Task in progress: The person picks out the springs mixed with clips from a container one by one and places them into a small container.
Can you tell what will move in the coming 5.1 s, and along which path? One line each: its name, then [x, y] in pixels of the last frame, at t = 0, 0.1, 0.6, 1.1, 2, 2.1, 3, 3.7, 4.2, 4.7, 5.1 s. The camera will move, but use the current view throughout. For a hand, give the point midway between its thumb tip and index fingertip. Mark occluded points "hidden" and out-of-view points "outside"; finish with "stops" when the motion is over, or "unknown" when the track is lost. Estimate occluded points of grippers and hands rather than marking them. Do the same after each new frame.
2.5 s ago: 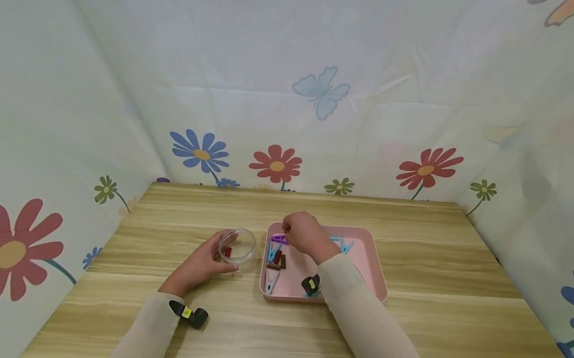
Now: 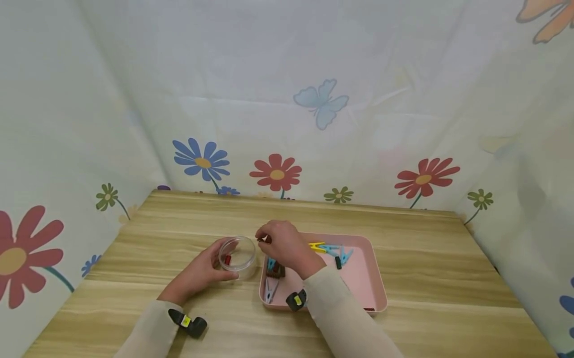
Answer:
brown coil spring: [263, 239] [261, 239] [256, 241] [252, 242] [249, 246] [248, 246] [241, 261] hidden hidden hidden hidden
right hand: [252, 240] [251, 240] [247, 243] [242, 244] [237, 246] [237, 247] [240, 248] [248, 243] [253, 244] [257, 245] [259, 245]

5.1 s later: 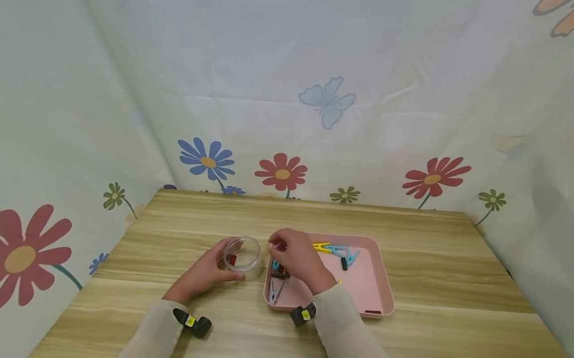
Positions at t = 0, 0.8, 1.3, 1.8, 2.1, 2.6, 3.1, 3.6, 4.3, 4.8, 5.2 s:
dark olive coil spring: [287, 272] [287, 272] [287, 272] [287, 272] [287, 272] [287, 272] [287, 272] [287, 272] [288, 272] [291, 269] [291, 257]
right hand: [264, 245] [273, 240] [277, 239] [292, 238] [289, 241] [284, 251] [282, 261] [282, 265] [284, 267] [288, 262] [287, 254]

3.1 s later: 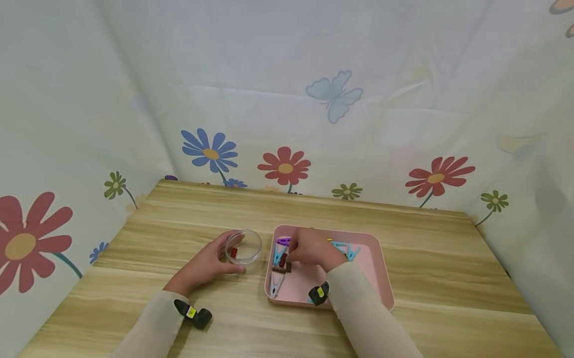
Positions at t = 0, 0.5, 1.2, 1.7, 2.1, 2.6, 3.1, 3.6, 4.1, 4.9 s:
dark olive coil spring: [289, 266] [289, 266] [290, 267] [293, 264] [293, 253] [291, 240] [291, 225] [290, 219] [288, 213] [279, 210]
right hand: [283, 256] [283, 260] [285, 262] [290, 258] [289, 249] [286, 238] [284, 226] [284, 221] [284, 215] [275, 212]

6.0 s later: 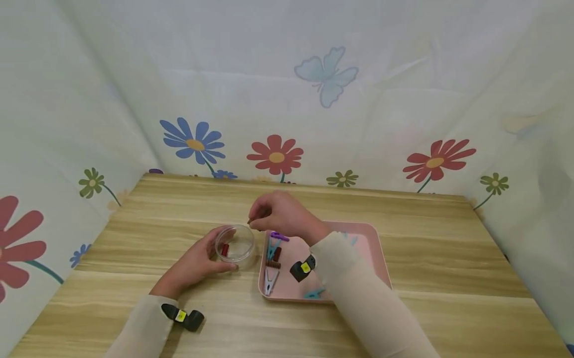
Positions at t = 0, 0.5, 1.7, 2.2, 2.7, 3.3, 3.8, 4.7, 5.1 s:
dark olive coil spring: [250, 222] [244, 228] [236, 236] [245, 248] stops
right hand: [245, 222] [240, 229] [234, 236] [236, 237] [243, 239] [256, 243] [261, 248] [264, 259] [264, 260]

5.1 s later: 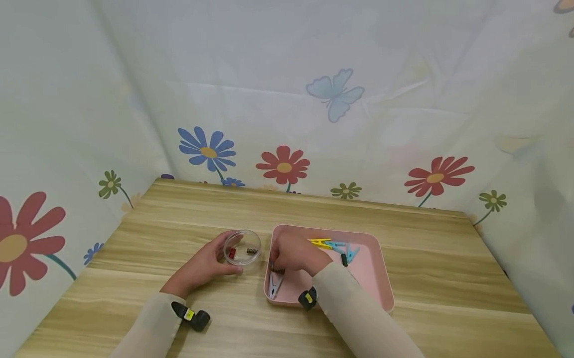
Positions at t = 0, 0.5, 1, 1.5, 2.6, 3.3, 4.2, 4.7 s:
copper-brown coil spring: [277, 271] [277, 271] [278, 273] [277, 273] hidden [281, 262] [281, 254] [278, 250]
right hand: [270, 263] [269, 265] [271, 266] [271, 267] [273, 266] [277, 261] [274, 255] [270, 252]

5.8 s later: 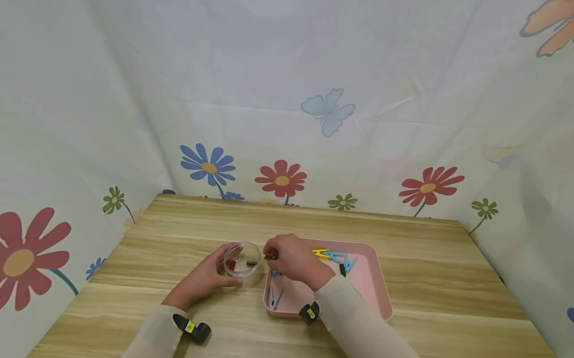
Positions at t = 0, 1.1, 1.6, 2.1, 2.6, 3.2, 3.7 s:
copper-brown coil spring: [270, 257] [263, 255] [260, 254] [257, 253] [254, 255] [252, 256] [239, 261]
right hand: [261, 257] [254, 255] [249, 254] [246, 252] stops

